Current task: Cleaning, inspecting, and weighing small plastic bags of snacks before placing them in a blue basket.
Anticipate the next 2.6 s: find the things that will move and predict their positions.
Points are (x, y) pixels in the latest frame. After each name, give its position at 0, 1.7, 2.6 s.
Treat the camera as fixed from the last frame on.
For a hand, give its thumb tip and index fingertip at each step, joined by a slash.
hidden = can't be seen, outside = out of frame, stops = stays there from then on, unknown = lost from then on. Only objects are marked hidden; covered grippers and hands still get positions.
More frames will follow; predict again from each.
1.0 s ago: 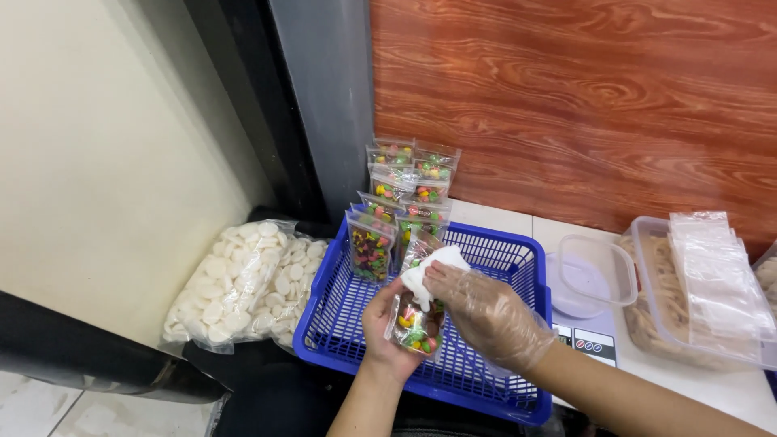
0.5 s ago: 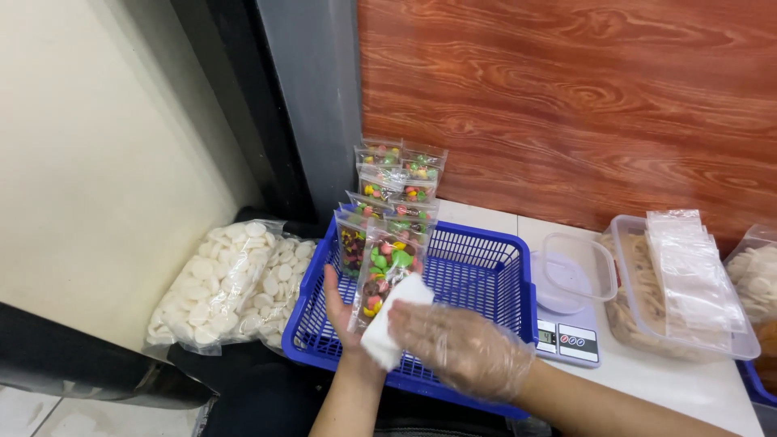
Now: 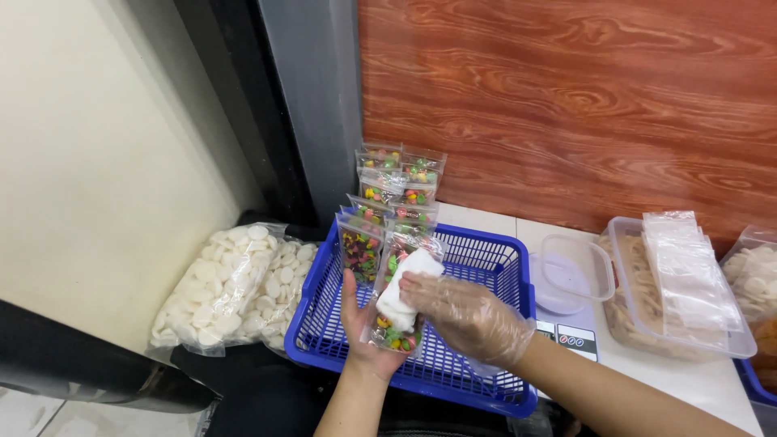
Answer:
small clear bag of colorful snacks: (402, 295) (442, 303) (453, 272)
white tissue: (408, 288) (470, 342) (455, 346)
left hand: (352, 271)/(414, 252) (440, 289)/(450, 276) (443, 289)/(457, 291)
right hand: (424, 303)/(406, 288) (439, 297)/(427, 277) (444, 301)/(453, 314)

